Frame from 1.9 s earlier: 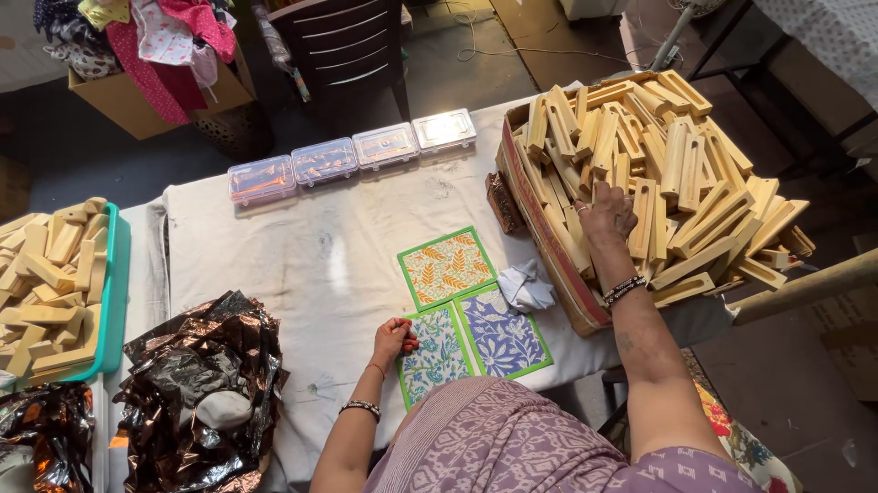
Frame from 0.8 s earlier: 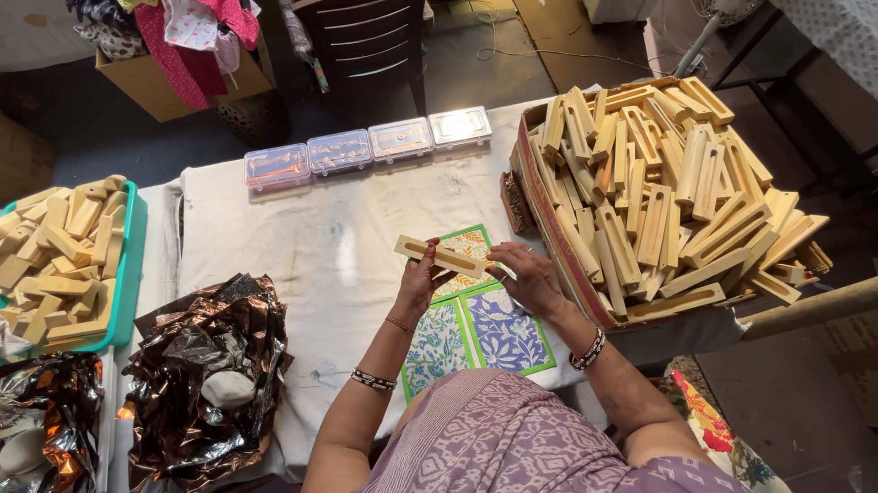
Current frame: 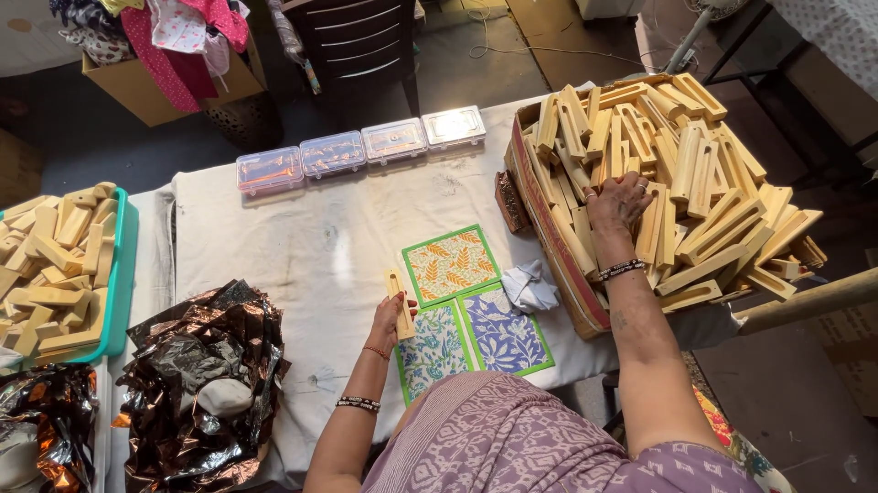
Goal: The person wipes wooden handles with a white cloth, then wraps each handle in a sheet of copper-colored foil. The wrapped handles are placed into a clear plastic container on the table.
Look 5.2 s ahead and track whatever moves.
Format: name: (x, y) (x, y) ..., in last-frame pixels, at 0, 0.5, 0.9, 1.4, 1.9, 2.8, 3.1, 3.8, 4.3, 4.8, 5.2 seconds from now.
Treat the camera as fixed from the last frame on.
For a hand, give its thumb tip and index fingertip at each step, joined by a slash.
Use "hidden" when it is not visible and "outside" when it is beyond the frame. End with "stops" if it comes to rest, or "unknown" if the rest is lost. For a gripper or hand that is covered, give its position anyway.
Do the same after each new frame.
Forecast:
pale grooved wooden handle: (399, 304) (415, 303) (409, 315) (425, 287) (459, 276) (437, 256) (444, 271) (406, 255) (441, 267) (459, 265) (445, 267)
darker tan wooden handle: hidden (496, 240) (452, 303) stops
white cloth: (527, 286) (527, 286) (527, 286) (470, 279) (472, 232) (412, 299) (465, 222) (439, 306) (480, 247) (414, 309) (476, 224)
left hand: (402, 292)/(407, 293) (414, 292)/(422, 294) (409, 303)/(410, 306) (424, 280)/(426, 278) (454, 291)/(460, 286) (420, 268)/(434, 270) (424, 270)/(440, 290) (408, 259)/(404, 251) (427, 280)/(427, 267) (452, 308)/(445, 296) (445, 289)/(443, 294)
right hand: (586, 192)/(607, 191) (522, 253)/(526, 258) (504, 288)/(506, 268) (475, 278)/(476, 262) (478, 215)/(484, 220) (420, 279)/(423, 269) (468, 205)/(472, 210) (449, 270)/(430, 269) (471, 240)/(472, 230) (412, 301)/(415, 289) (472, 206)/(482, 226)

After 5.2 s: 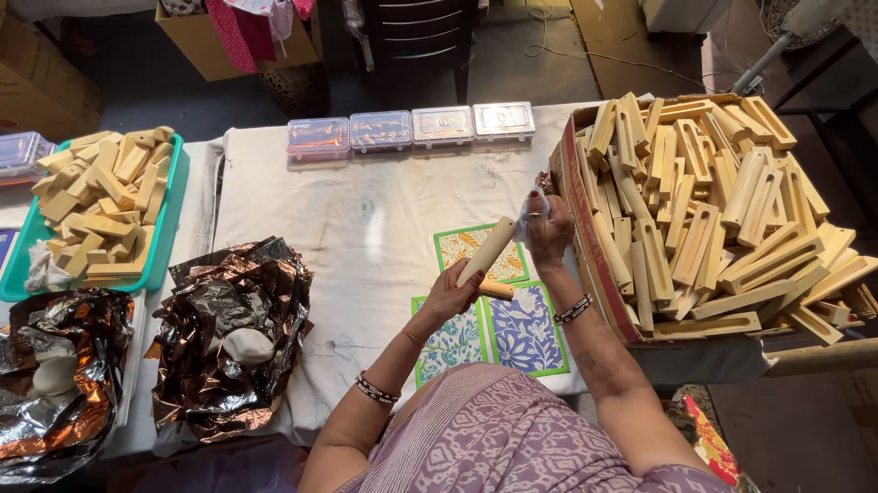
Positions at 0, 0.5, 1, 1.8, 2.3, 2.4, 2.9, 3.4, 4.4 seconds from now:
pale grooved wooden handle: (486, 253) (469, 282) (419, 292) stops
darker tan wooden handle: (491, 289) (491, 289) (476, 283) (477, 317) (505, 321) (510, 325) (517, 287) (480, 287) (462, 267)
white cloth: (532, 211) (515, 250) (501, 297) (497, 313) (518, 315) (521, 317) (502, 318) (502, 244) (487, 232)
left hand: (488, 273)/(483, 278) (467, 297)/(467, 302) (429, 302)/(411, 283) (462, 324)/(461, 306) (478, 336)/(467, 316) (483, 339)/(474, 322) (484, 298)/(497, 308) (445, 279)/(472, 290) (462, 272)/(469, 266)
right hand: (526, 195)/(532, 217) (503, 246)/(516, 252) (495, 300)/(502, 291) (494, 319)/(493, 304) (512, 325)/(509, 305) (516, 326)/(511, 305) (500, 312)/(496, 301) (504, 236)/(505, 235) (498, 205)/(496, 198)

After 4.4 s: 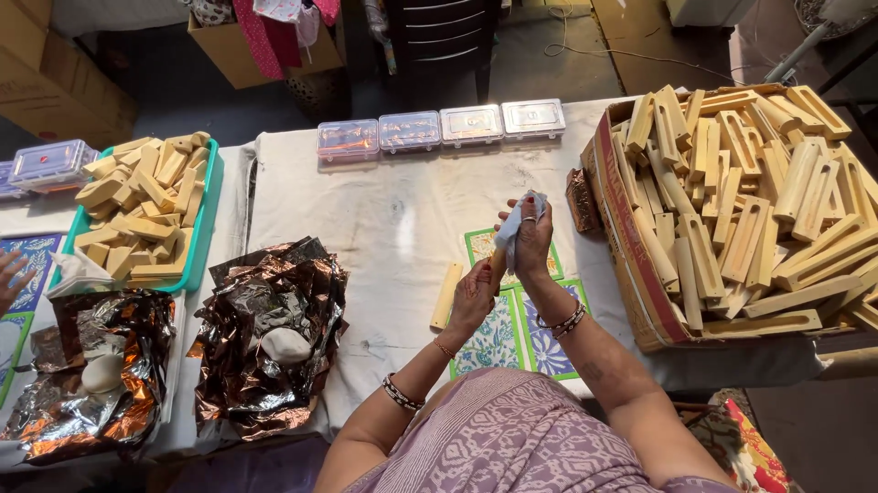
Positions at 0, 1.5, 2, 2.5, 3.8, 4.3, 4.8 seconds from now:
darker tan wooden handle: (498, 262) (501, 258) (509, 260) (491, 246) (502, 282) (503, 277) (500, 294)
white cloth: (516, 227) (492, 253) (486, 276) (502, 265) (534, 264) (534, 236) (526, 260)
left hand: (490, 268)/(497, 262) (506, 293)/(492, 274) (504, 307)/(495, 279) (503, 291)/(488, 259) (502, 312)/(489, 293) (501, 317)/(489, 296) (498, 324)/(490, 305)
right hand: (528, 200)/(524, 193) (483, 246)/(488, 245) (477, 273)/(480, 267) (517, 241)/(523, 224) (518, 259)/(514, 247) (519, 229)/(527, 242) (514, 254)/(521, 259)

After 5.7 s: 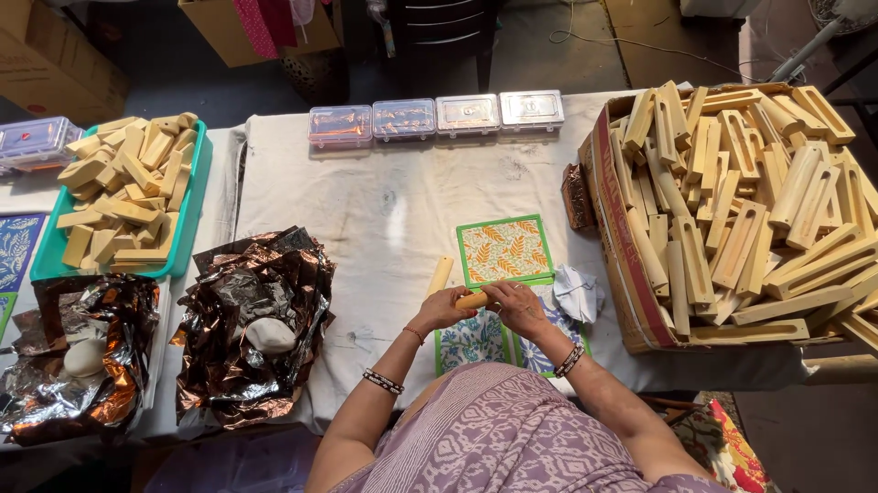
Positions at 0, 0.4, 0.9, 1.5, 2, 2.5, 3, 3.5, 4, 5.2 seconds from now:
pale grooved wooden handle: (438, 281) (438, 283) (424, 280) (452, 240) (461, 255) (475, 305) (483, 269) (486, 279) stops
darker tan wooden handle: (473, 300) (502, 270) (474, 273) (465, 247) (472, 257) (481, 305) (490, 264) (493, 274) stops
copper and silver foil sheet: hidden hidden hidden hidden hidden hidden hidden hidden (266, 282) (435, 270)
left hand: (478, 313)/(472, 297) (443, 304)/(429, 288) (428, 289)/(420, 286) (452, 252)/(449, 249) (468, 270)/(464, 251) (484, 308)/(480, 288) (376, 263)/(371, 255) (303, 292)/(294, 295) (269, 297)/(265, 300) (452, 298)/(453, 287)
right hand: (491, 308)/(483, 286) (509, 291)/(517, 279) (475, 292)/(474, 299) (463, 264)/(466, 255) (469, 275)/(465, 253) (484, 313)/(481, 291) (497, 286)/(503, 274) (506, 291)/(512, 284) stops

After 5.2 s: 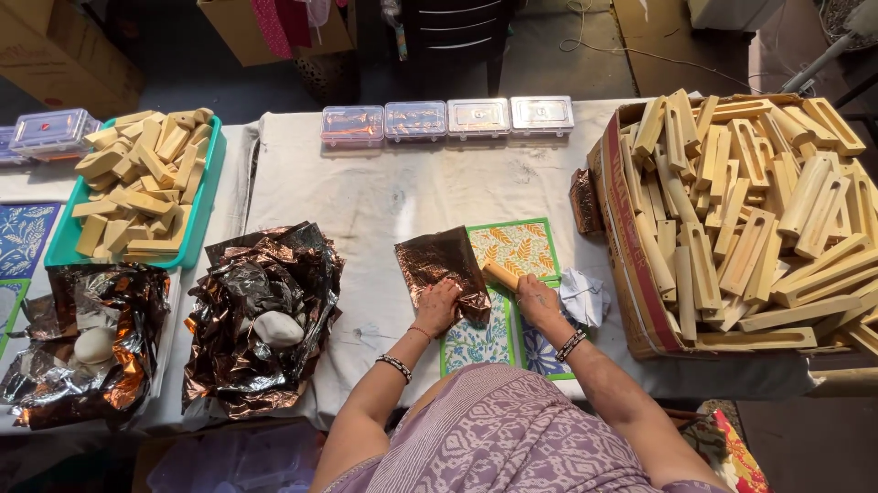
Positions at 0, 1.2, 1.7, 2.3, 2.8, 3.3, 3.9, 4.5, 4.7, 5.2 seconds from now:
pale grooved wooden handle: (501, 278) (484, 288) (515, 248) (525, 243) (503, 285) (500, 270) (484, 293) (488, 295) (491, 295) hidden
darker tan wooden handle: (505, 274) (490, 284) (522, 247) (530, 242) (507, 281) (504, 267) (486, 289) (488, 290) (491, 291) hidden
copper and silver foil sheet: (442, 271) (482, 274) (493, 274) (500, 245) (531, 283) (488, 246) (501, 255) (500, 256) (500, 256) (493, 256)
left hand: (458, 300)/(460, 288) (442, 265)/(438, 281) (469, 279)/(468, 278) (474, 277)/(473, 276) (484, 280)/(478, 288) (481, 292)/(484, 298) (480, 311)/(477, 296) (473, 300)/(478, 290) (475, 298)/(480, 288) (477, 280)/(478, 273)
right hand: (516, 295)/(522, 286) (493, 306)/(504, 302) (517, 271)/(527, 265) (525, 269)/(535, 250) (515, 305)/(524, 297) (511, 291)/(520, 278) (504, 298)/(502, 287) (508, 300)/(496, 282) (501, 305)/(501, 281) (505, 291)/(506, 284)

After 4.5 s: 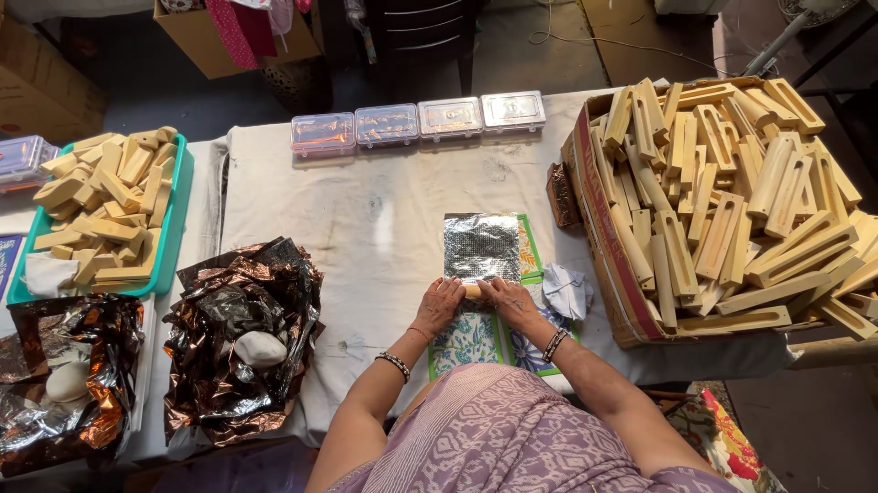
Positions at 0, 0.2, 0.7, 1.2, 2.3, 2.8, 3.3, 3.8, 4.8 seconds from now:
copper and silver foil sheet: (481, 253) (481, 254) (474, 254) (469, 256) (470, 254) (468, 254) (470, 258) (468, 260) (471, 269)
left hand: (457, 300)/(462, 289) (460, 297)/(463, 287) (460, 279)/(460, 272) (462, 293)/(466, 280) (463, 297)/(460, 276) (456, 281)/(458, 274) (454, 277)/(463, 264) (455, 278)/(458, 270) (452, 275)/(460, 259)
right hand: (492, 297)/(479, 280) (486, 303)/(484, 279) (489, 288)/(489, 281) (490, 282)/(488, 279) (493, 278)/(479, 275) (482, 288)/(477, 272) (488, 276)/(475, 268) (478, 281)/(480, 270) (484, 277)/(482, 269)

